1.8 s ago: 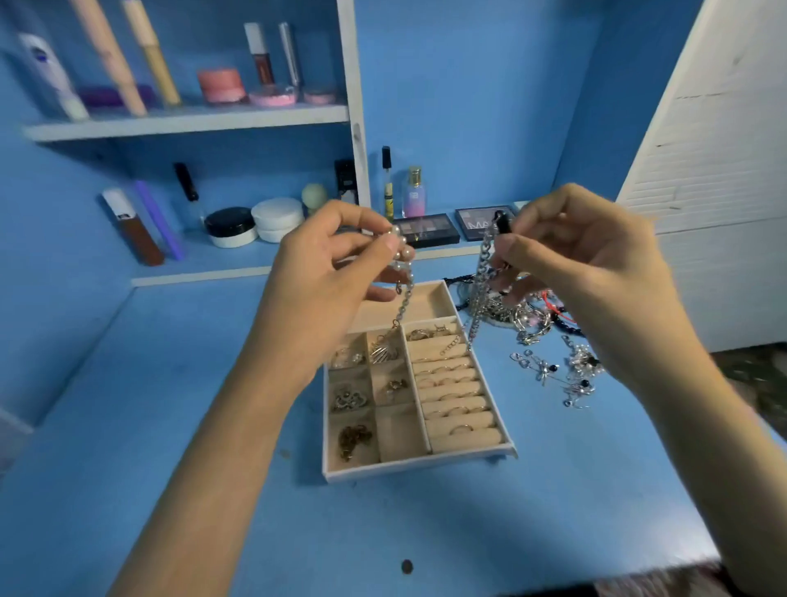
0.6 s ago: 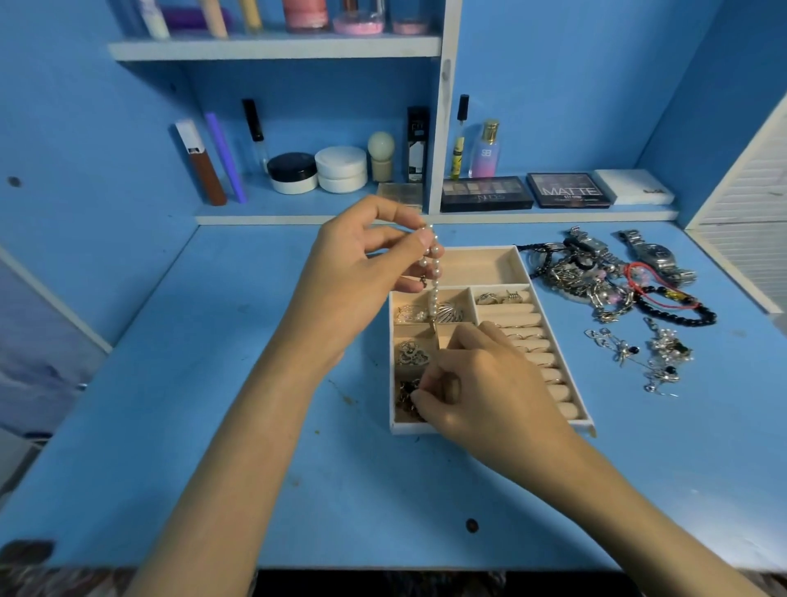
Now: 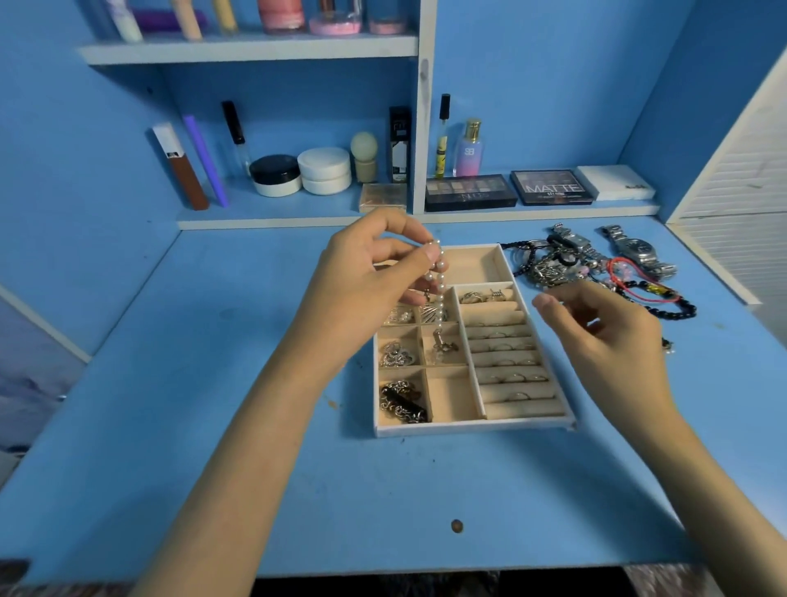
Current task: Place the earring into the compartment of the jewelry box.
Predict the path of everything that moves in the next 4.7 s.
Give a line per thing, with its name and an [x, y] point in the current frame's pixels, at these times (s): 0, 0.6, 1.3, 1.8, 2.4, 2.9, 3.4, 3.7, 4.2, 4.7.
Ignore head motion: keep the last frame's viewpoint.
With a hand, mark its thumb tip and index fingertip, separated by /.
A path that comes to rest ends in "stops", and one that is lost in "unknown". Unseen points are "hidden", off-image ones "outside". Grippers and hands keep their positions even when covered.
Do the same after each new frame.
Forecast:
pearl bracelet: [438, 281] [469, 313] [465, 397] [453, 399] stops
crystal bracelet with black clover: [653, 339] [653, 339] [653, 339] [653, 339] [653, 339] [655, 339] [651, 338] [652, 337] [690, 318] [779, 253]
left hand: [438, 250]/[435, 245] [470, 276]/[467, 270] [483, 398]/[485, 392] [461, 375]/[474, 367] [606, 328]/[621, 328] [627, 334]/[643, 337] [627, 336]/[642, 337] [627, 334]/[643, 337] [625, 326]/[642, 326] [658, 329]/[637, 322]
right hand: [537, 299]/[536, 314] [575, 296]/[571, 319] [564, 299]/[557, 316] [567, 297]/[562, 316] [674, 356]/[653, 350] [674, 348]/[657, 335] [660, 346]/[650, 340] [662, 350]/[647, 337] [714, 289]/[697, 277] outside

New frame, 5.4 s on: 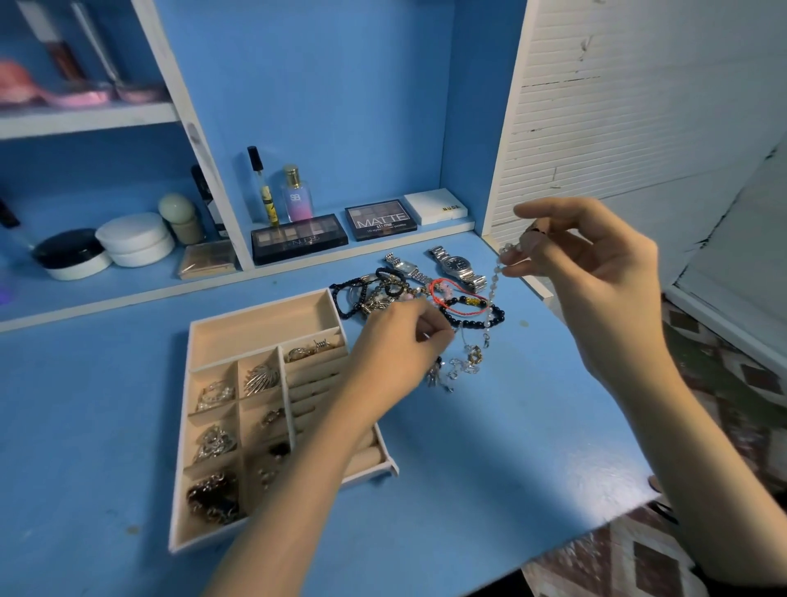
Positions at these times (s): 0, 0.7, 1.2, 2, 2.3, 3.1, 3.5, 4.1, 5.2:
crystal bracelet with black clover: [496, 281] [411, 247] [246, 378] [259, 476] stops
thin silver chain bracelet: [443, 351] [341, 269] [222, 287] [230, 350] [240, 361] [270, 414] [268, 429] stops
silver charm bracelet: [472, 358] [472, 358] [472, 358] [472, 358] [472, 358] [472, 358] [472, 358] [472, 358] [478, 324]
left hand: [453, 328]/[453, 332] [336, 237]/[345, 229] [215, 281]/[219, 275] [216, 341]/[221, 343] [227, 356]/[232, 357] [265, 402]/[276, 402] [280, 367]/[294, 362] [422, 351]/[432, 349] [435, 364]/[432, 356]
right hand: [527, 235]/[517, 213] [431, 214]/[419, 177] [254, 328]/[216, 296] [265, 422]/[240, 422] [305, 375]/[276, 379] [351, 364]/[321, 360] [441, 335]/[417, 331] [485, 358]/[460, 341] [491, 321]/[483, 321]

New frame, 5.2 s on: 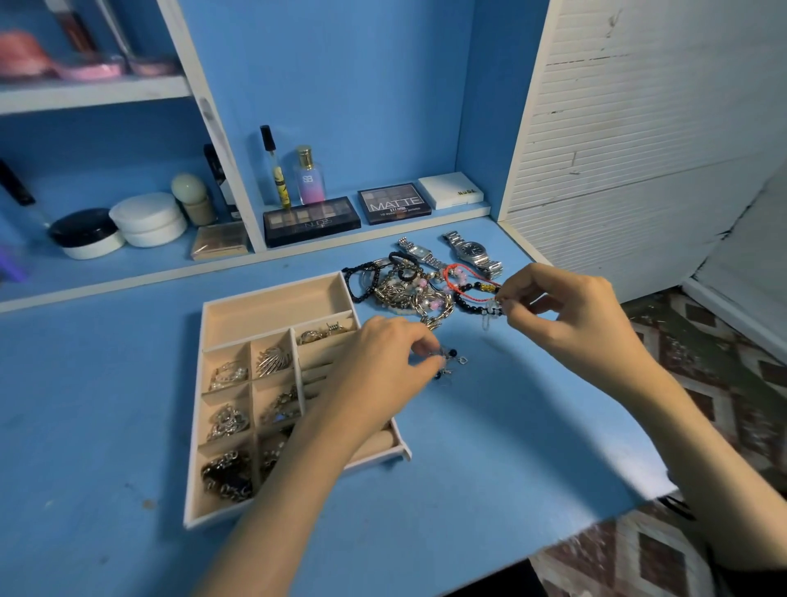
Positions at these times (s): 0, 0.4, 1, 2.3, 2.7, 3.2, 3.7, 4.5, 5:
silver charm bracelet: [494, 310] [482, 311] [457, 308] [281, 389] hidden hidden hidden hidden [277, 400]
silver dangle earring with black bead: [440, 372] [437, 372] [405, 331] [203, 335] [262, 409] [285, 456] hidden hidden hidden
silver dangle earring with black bead: [453, 354] [453, 354] [453, 354] [453, 354] [453, 354] [453, 354] [453, 354] [454, 337] [488, 327]
left hand: [449, 349]/[446, 342] [452, 364]/[441, 364] [404, 303]/[411, 299] [193, 315]/[197, 312] [262, 390]/[267, 388] [288, 444]/[293, 440] [361, 370]/[372, 370] [391, 344]/[402, 348] [414, 343]/[426, 345]
right hand: [509, 307]/[500, 307] [498, 313]/[488, 312] [468, 307]/[461, 308] [280, 377]/[272, 373] [323, 344]/[314, 346] [343, 335]/[332, 341] [462, 331]/[448, 330] [454, 334]/[453, 339] [487, 306]/[488, 300]

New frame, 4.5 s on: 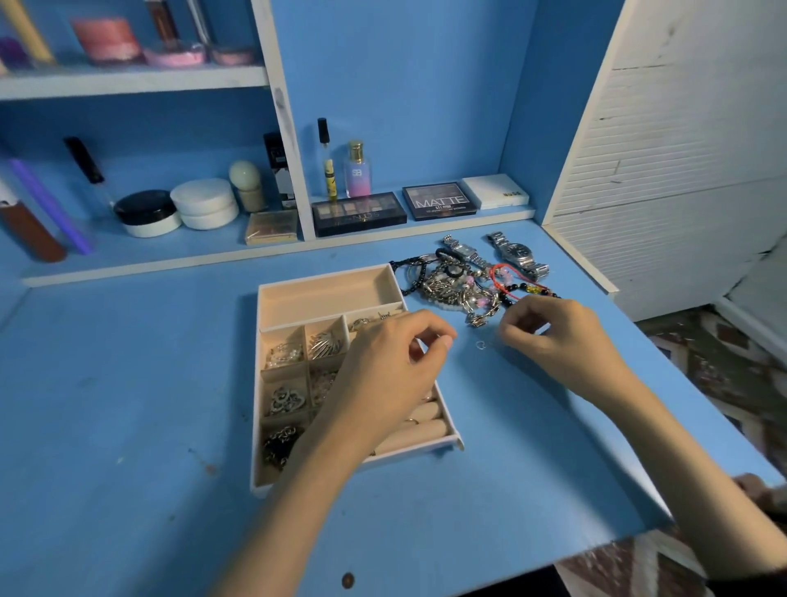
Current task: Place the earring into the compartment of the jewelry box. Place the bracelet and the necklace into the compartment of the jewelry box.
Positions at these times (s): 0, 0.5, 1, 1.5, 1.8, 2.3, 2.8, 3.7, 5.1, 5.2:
silver dangle earring with black bead: [504, 335] [542, 326] [554, 321] [567, 317] [565, 318] [551, 318] [391, 360] [337, 367] [325, 430] hidden
red string bracelet: [508, 279] [508, 279] [508, 279] [508, 279] [532, 292] [507, 284] [347, 324] [276, 334] stops
left hand: [450, 336]/[460, 340] [470, 337]/[482, 340] [484, 316]/[494, 317] [510, 275]/[521, 274] [500, 271]/[511, 270] [501, 266]/[501, 267] [342, 304]/[343, 303] [269, 316]/[266, 314] stops
right hand: [505, 331]/[504, 337] [542, 306]/[545, 300] [561, 303]/[560, 296] [575, 298]/[579, 290] [572, 298]/[576, 292] [558, 299]/[561, 290] [380, 338]/[379, 325] [329, 352]/[318, 323] [335, 423]/[305, 413] [320, 389]/[313, 368]

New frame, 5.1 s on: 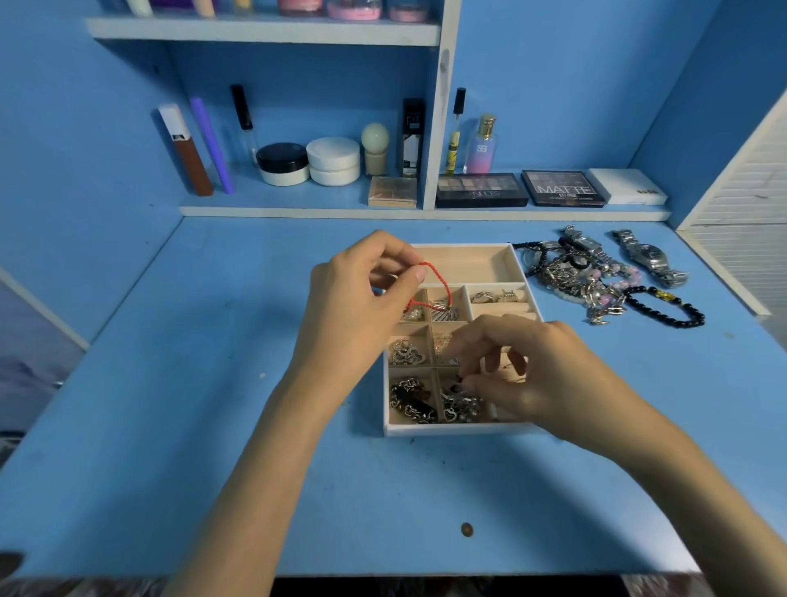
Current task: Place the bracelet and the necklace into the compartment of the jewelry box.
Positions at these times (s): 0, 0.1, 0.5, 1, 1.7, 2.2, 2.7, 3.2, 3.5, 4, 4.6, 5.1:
red string bracelet: [429, 287] [428, 286] [443, 279] [420, 313] [404, 349] [411, 354] [408, 348] stops
silver link chain necklace: [582, 288] [582, 288] [582, 288] [582, 288] [582, 288] [582, 288] [582, 288] [582, 288] [582, 288] [616, 289] [683, 154] outside
left hand: [424, 268]/[424, 266] [424, 269]/[424, 265] [425, 260]/[425, 255] [393, 305]/[408, 300] [395, 334]/[404, 333] [397, 351]/[425, 348] [402, 327]/[435, 323] [557, 281]/[581, 279] [600, 267]/[617, 271] [586, 262]/[608, 258] [616, 229]/[623, 233] [579, 207]/[579, 217]
right hand: [465, 384]/[449, 367] [461, 348]/[462, 325] [407, 321]/[422, 256] [449, 315]/[431, 300] [412, 339]/[393, 329] [431, 332]/[401, 330] [476, 311]/[445, 309] [627, 312]/[602, 306] [620, 288]/[614, 278] [634, 281]/[630, 282] [755, 65]/[781, 57] outside

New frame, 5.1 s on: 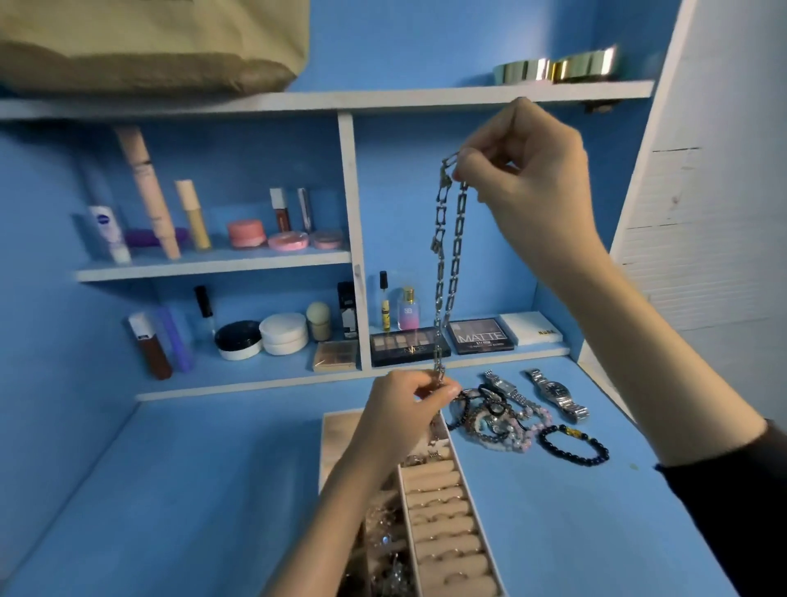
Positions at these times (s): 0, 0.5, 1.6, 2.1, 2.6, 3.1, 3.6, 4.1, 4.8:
silver link chain necklace: [448, 265] [375, 332] [337, 398] [342, 426] [345, 440] [355, 439] [345, 438] stops
silver bangle: [494, 426] [494, 426] [494, 426] [494, 426] [494, 426] [494, 426] [491, 427] [514, 390] [526, 400]
black cord bracelet: [460, 407] [460, 407] [460, 407] [460, 407] [460, 407] [460, 407] [460, 407] [460, 407] [476, 387]
left hand: [461, 384]/[465, 389] [346, 294]/[364, 295] [323, 343]/[335, 352] [326, 395]/[338, 399] [354, 414]/[350, 418] [334, 427]/[359, 426] [450, 400]/[460, 396] [464, 411]/[456, 398] [467, 368]/[468, 371]
right hand: [464, 159]/[472, 157] [391, 287]/[389, 282] [372, 397]/[357, 391] [461, 418]/[444, 412] [493, 413]/[481, 406] [504, 414]/[491, 403] [491, 449]/[493, 439] [528, 393]/[527, 397] [541, 387]/[539, 388]

